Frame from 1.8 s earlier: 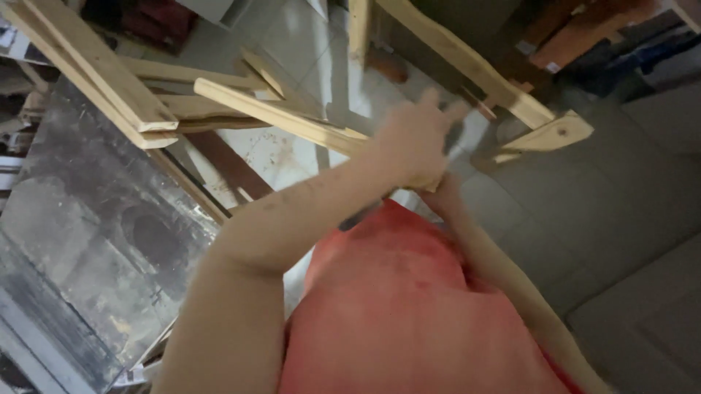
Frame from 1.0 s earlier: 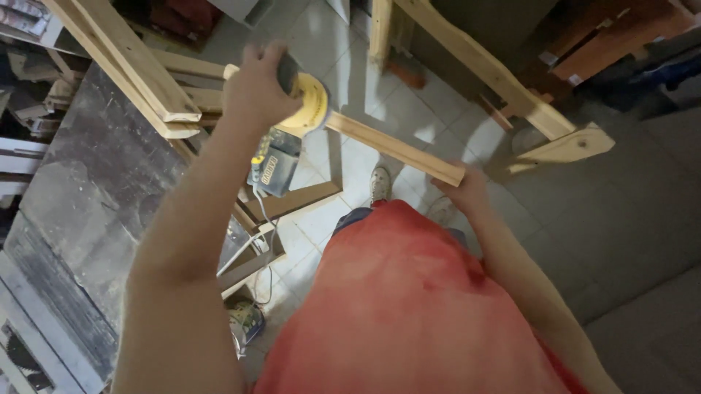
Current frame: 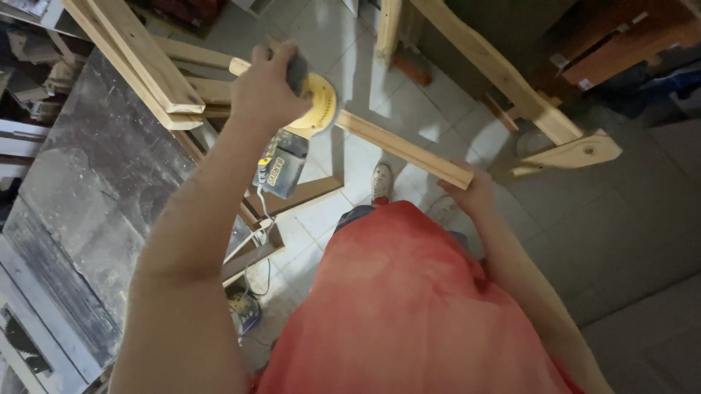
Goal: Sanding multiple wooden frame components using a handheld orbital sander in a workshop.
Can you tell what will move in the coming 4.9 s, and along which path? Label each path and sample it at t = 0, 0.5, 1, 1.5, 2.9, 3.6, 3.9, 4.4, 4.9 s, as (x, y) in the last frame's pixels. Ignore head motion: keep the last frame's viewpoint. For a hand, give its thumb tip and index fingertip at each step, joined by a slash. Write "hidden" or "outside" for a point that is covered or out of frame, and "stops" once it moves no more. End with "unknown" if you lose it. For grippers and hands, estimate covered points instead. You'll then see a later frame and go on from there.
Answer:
yellow and black orbital sander: (308, 101) (416, 139) (450, 159) (474, 188) (376, 140) (423, 154) (442, 151) (344, 91) (478, 155)
light wooden frame with straight rails: (356, 126) (337, 125) (345, 125) (349, 127) (342, 104) (359, 103) (361, 103) (376, 121) (354, 100)
left hand: (310, 100)/(298, 47) (423, 150)/(427, 110) (436, 180)/(466, 135) (463, 202)/(488, 162) (372, 173)/(381, 125) (415, 175)/(438, 131) (444, 164)/(457, 118) (344, 84)/(343, 26) (472, 172)/(496, 121)
right hand: (440, 184)/(448, 165) (437, 185)/(441, 170) (441, 184)/(444, 169) (441, 181)/(445, 165) (449, 169)/(460, 155) (449, 170)/(458, 151) (450, 172)/(459, 161) (443, 171)/(454, 161) (452, 169)/(458, 167)

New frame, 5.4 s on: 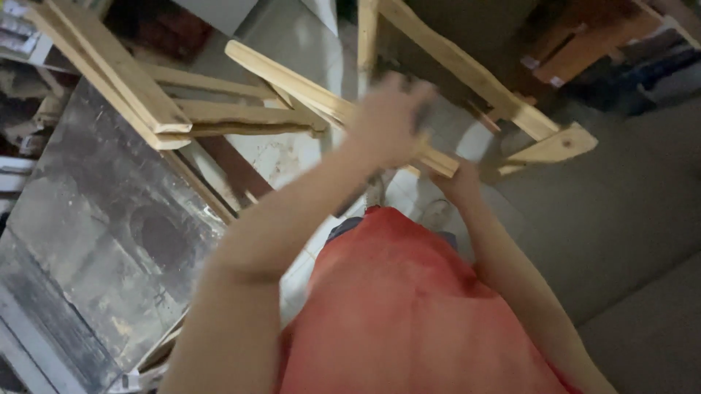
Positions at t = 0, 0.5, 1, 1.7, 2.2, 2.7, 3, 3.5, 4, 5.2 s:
yellow and black orbital sander: (416, 126) (370, 109) (301, 86) (363, 131) (246, 90) (224, 84) (325, 139) (178, 142) (64, 254) (151, 209)
light wooden frame with straight rails: (340, 109) (396, 145) (347, 123) (310, 118) (328, 124) (329, 140) (359, 192) (360, 195) (329, 205) (404, 175)
left hand: (423, 144)/(428, 93) (374, 121)/(379, 63) (302, 80)/(299, 26) (374, 143)/(371, 103) (247, 86)/(235, 35) (224, 70)/(205, 26) (325, 147)/(331, 104) (189, 159)/(127, 125) (76, 261)/(31, 271) (157, 221)/(103, 212)
right hand: (430, 172)/(440, 164) (430, 174)/(437, 157) (428, 180)/(434, 163) (429, 180)/(435, 163) (425, 180)/(431, 161) (425, 181)/(428, 166) (444, 193)/(433, 176) (449, 196)/(436, 177) (347, 184)/(354, 183) (460, 184)/(482, 197)

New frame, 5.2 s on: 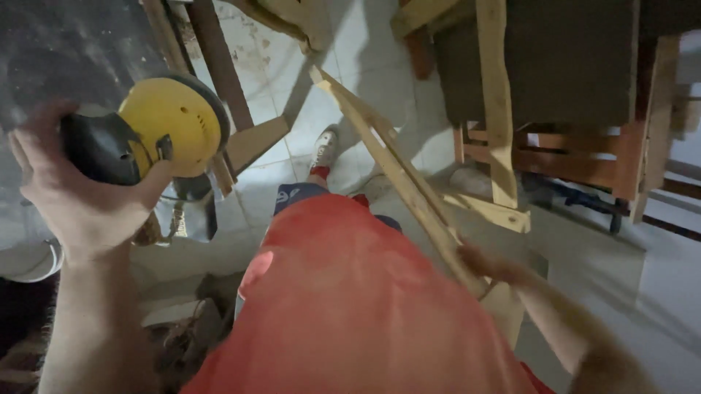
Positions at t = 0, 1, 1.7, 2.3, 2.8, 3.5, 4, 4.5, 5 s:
yellow and black orbital sander: (159, 137) (146, 172) (113, 147) (243, 130) (470, 197) (441, 1) (444, 201) (406, 69) (417, 77)
light wooden frame with straight rails: (411, 188) (455, 87) (411, 60) (404, 92) (442, 97) (423, 104) (369, 107) (395, 122) (402, 120)
left hand: (156, 155)/(69, 111) (161, 192)/(50, 145) (127, 167)/(29, 114) (263, 155)/(221, 95) (447, 224)/(494, 172) (459, 9)/outside (445, 216)/(467, 169) (420, 62)/outside (428, 75)/(457, 10)
right hand: (457, 231)/(465, 251) (487, 113)/(444, 144) (441, 128)/(409, 136) (403, 182)/(394, 157) (413, 224)/(436, 189) (408, 224)/(420, 187) (400, 236)/(402, 198) (408, 221)/(422, 201) (419, 219)/(431, 201)

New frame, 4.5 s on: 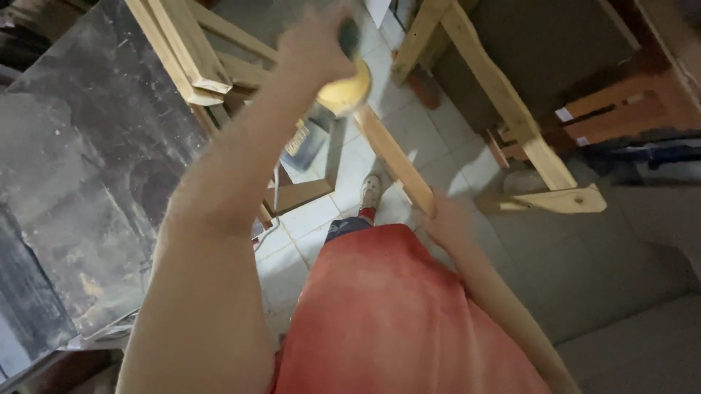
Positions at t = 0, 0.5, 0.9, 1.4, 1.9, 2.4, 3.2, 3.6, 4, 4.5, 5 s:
yellow and black orbital sander: (344, 79) (353, 81) (423, 138) (320, 40) (393, 124) (364, 92) (421, 129) (479, 220) (477, 210) (503, 243) (503, 251)
light wooden frame with straight rails: (375, 131) (378, 127) (362, 103) (378, 115) (371, 92) (402, 121) (418, 161) (394, 131) (403, 120) (407, 128) (400, 138)
left hand: (347, 69)/(350, 25) (356, 75)/(361, 27) (411, 157)/(440, 111) (325, 19)/(304, 1) (405, 144)/(396, 95) (364, 114)/(357, 57) (421, 149)/(428, 87) (463, 236)/(499, 198) (465, 236)/(491, 189) (485, 258)/(521, 229) (492, 267)/(524, 235)
right hand: (416, 211)/(427, 192) (424, 205)/(434, 188) (424, 205)/(433, 186) (428, 198)/(439, 183) (432, 198)/(446, 182) (436, 200)/(449, 181) (473, 234)/(456, 220) (453, 222)/(438, 223) (458, 215)/(449, 224) (464, 211)/(458, 226) (458, 216)/(452, 227)

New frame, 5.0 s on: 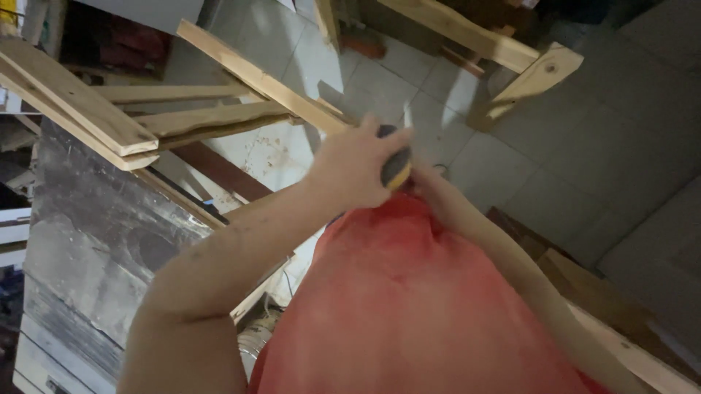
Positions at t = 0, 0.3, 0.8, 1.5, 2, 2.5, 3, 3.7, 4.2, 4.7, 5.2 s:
yellow and black orbital sander: (395, 162) (369, 149) (364, 151) (386, 170) (296, 125) (349, 149) (232, 95) (269, 139) (172, 92) (261, 110) (175, 84)
light wooden frame with straight rails: (296, 103) (287, 100) (280, 106) (283, 113) (333, 140) (289, 117) (300, 126) (245, 111) (258, 115) (230, 106) (256, 114)
left hand: (392, 183)/(409, 136) (374, 173)/(380, 120) (371, 174)/(373, 121) (377, 194)/(390, 140) (295, 127)/(284, 74) (349, 176)/(355, 119) (244, 93)/(216, 43) (274, 162)/(261, 108) (162, 82)/(129, 41) (267, 122)/(254, 73) (166, 71)/(146, 33)
right hand: (396, 147)/(396, 160) (390, 150)/(395, 164) (382, 153)/(389, 167) (384, 151)/(386, 166) (382, 150)/(378, 158) (387, 157)/(386, 165) (383, 154)/(379, 160) (338, 159)/(348, 146) (347, 159)/(354, 146) (338, 158)/(344, 137) (338, 154)/(349, 148)

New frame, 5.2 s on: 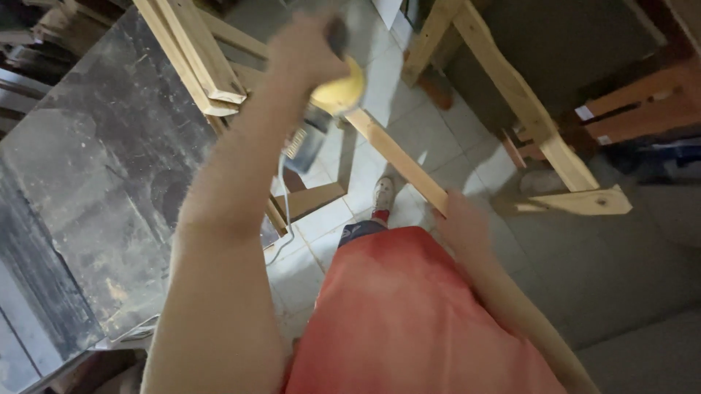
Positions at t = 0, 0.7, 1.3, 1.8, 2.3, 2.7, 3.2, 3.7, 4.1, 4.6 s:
yellow and black orbital sander: (336, 81) (382, 142) (320, 98) (351, 82) (447, 161) (357, 78) (383, 104) (346, 115) (266, 95) (181, 163)
light wooden frame with straight rails: (372, 134) (406, 165) (386, 135) (401, 125) (372, 116) (384, 128) (384, 157) (378, 146) (364, 133) (373, 140)
left hand: (341, 69)/(338, 24) (387, 157)/(392, 108) (321, 99)/(306, 55) (349, 91)/(345, 31) (438, 187)/(468, 135) (359, 65)/(375, 15) (385, 110)/(390, 79) (347, 132)/(353, 73) (266, 86)/(230, 43) (177, 169)/(120, 145)
right hand: (432, 208)/(444, 206) (437, 205)/(451, 201) (446, 205)/(460, 195) (447, 199)/(465, 187) (437, 207)/(447, 192) (438, 206)/(450, 196) (431, 211)/(440, 197) (433, 212)/(440, 193) (435, 206)/(450, 199) (437, 221)/(456, 193)

